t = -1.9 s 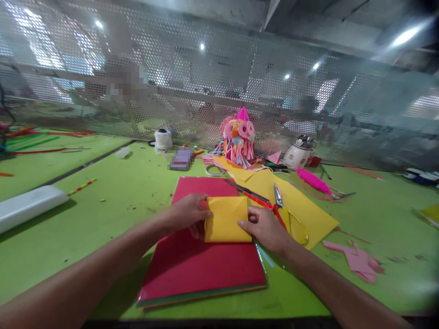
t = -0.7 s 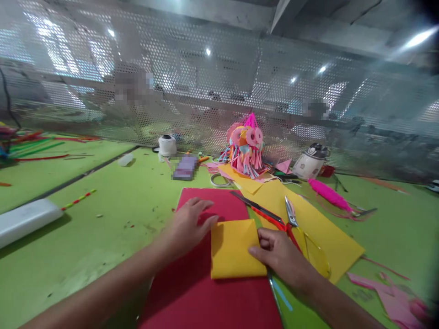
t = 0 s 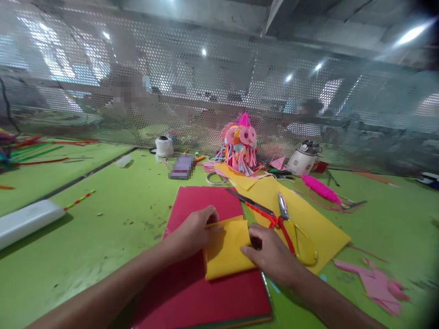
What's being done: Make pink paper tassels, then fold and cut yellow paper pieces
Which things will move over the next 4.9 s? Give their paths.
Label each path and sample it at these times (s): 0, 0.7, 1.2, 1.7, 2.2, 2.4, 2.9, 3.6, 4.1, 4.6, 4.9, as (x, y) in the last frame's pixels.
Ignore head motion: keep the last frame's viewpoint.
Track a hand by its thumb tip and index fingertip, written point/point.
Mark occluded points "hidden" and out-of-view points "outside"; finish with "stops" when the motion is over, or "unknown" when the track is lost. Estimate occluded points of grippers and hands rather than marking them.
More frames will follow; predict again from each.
folded yellow paper: (228, 248) (232, 240) (232, 243) (230, 245) (228, 224) (227, 217) (232, 220) (242, 227) (240, 221) (236, 227) (228, 221)
left hand: (218, 227)/(214, 227) (220, 217)/(228, 206) (221, 217)/(230, 210) (216, 222)/(221, 227) (214, 209)/(215, 210) (214, 206)/(213, 206) (219, 214)/(218, 212) (227, 223)/(230, 226) (219, 221)/(224, 223) unknown
right hand: (246, 248)/(255, 250) (248, 230)/(243, 231) (248, 230)/(245, 217) (245, 228)/(240, 210) (251, 217)/(245, 203) (245, 222)/(234, 208) (245, 225)/(234, 206) (240, 230)/(232, 216) (237, 233)/(236, 214) (241, 232)/(250, 193) (226, 237)/(227, 204)

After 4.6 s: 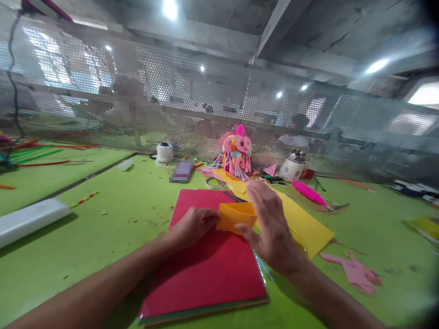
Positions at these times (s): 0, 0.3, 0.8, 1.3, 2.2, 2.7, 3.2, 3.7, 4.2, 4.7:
folded yellow paper: (236, 218) (229, 218) (230, 217) (225, 217) (227, 218) (221, 211) (227, 218) stops
right hand: (240, 223)/(248, 189) (227, 230)/(227, 201) (235, 218)/(229, 194) (232, 215)/(225, 196) (238, 212)/(229, 197) (238, 210)/(240, 199) (238, 213)/(243, 225) (243, 209)/(239, 217) (241, 212)/(236, 217) (240, 211)/(235, 215)

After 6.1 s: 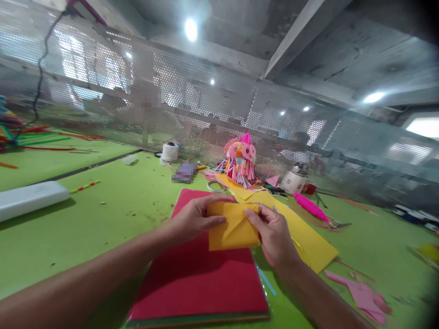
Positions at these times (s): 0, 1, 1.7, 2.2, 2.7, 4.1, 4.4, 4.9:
left hand: (227, 220)/(232, 202) (227, 213)/(224, 212) (226, 212)/(222, 215) (228, 212)/(225, 220) (229, 212)/(224, 224) (228, 207)/(230, 206) (220, 201)/(217, 204) (241, 225)/(240, 218)
right hand: (246, 211)/(243, 210) (246, 210)/(247, 217) (246, 208)/(247, 216) (246, 209)/(247, 222) (247, 210)/(244, 220) (242, 214)/(236, 218) (245, 214)/(237, 214) (257, 206)/(251, 198)

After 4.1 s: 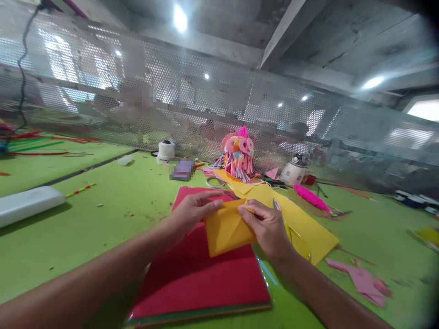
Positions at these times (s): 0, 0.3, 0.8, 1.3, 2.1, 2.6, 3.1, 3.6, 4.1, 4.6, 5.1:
folded yellow paper: (228, 227) (225, 222) (234, 214) (255, 190) (223, 215) (214, 219) (232, 221) (236, 224) stops
left hand: (225, 203)/(228, 202) (217, 197)/(215, 201) (238, 220)/(238, 212) (212, 193)/(209, 193) (219, 211)/(227, 213) (221, 206)/(222, 203) (244, 235)/(245, 223) (248, 244)/(253, 239) (253, 249)/(257, 240) (256, 251)/(258, 241) (254, 252)/(255, 244)
right hand: (240, 209)/(234, 214) (242, 209)/(235, 209) (254, 200)/(247, 192) (291, 186)/(283, 182) (230, 275)/(209, 273) (226, 242)/(217, 247) (248, 203)/(241, 203) (254, 204)/(250, 202) (254, 206)/(251, 203) (255, 206)/(251, 204) (255, 205)/(257, 192)

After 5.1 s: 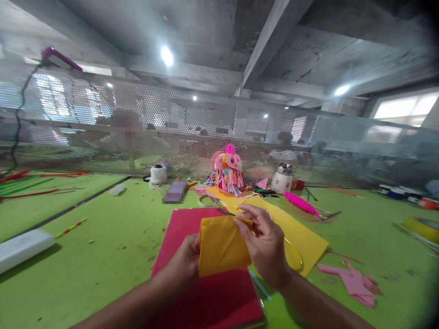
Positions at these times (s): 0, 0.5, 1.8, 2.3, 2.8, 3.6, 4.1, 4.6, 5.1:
folded yellow paper: (224, 245) (217, 259) (221, 257) (223, 260) (207, 257) stops
left hand: (238, 269)/(241, 260) (213, 227)/(218, 224) (213, 231)/(211, 240) (222, 236)/(217, 243) (207, 237)/(202, 245) (205, 238)/(203, 243) (205, 236)/(202, 241) stops
right hand: (239, 222)/(239, 209) (227, 232)/(227, 218) (221, 233)/(222, 244) (220, 235)/(221, 241) (219, 248)/(211, 238) (203, 316)/(204, 264) (200, 309)/(205, 282) outside/(195, 290) outside/(194, 289)

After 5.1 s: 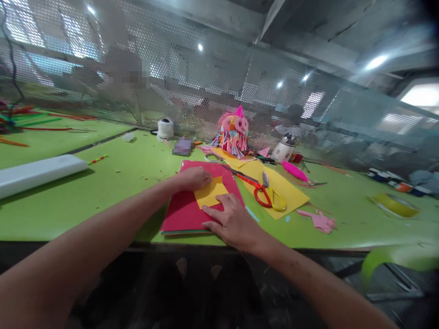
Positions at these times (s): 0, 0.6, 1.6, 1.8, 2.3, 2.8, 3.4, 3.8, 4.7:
folded yellow paper: (211, 193) (213, 192) (210, 193) (211, 193) (212, 195) (214, 202) (212, 201) (211, 201) (209, 191)
dark metal ruler: (247, 177) (247, 177) (247, 177) (247, 177) (247, 177) (247, 177) (247, 177) (240, 172) (267, 178)
left hand: (210, 180)/(206, 184) (210, 179)/(206, 184) (209, 180)/(205, 186) (209, 181)/(206, 187) (213, 181)/(205, 187) (215, 188)/(212, 190) (215, 187)/(214, 190) (217, 186)/(216, 190) (210, 174)/(210, 176)
right hand: (203, 228)/(203, 208) (212, 223)/(220, 203) (214, 208)/(213, 207) (208, 220)/(205, 208) (263, 188)/(259, 194) (265, 197)/(265, 189) (259, 182)/(259, 183) (244, 181)/(243, 179) (272, 192)/(265, 187)

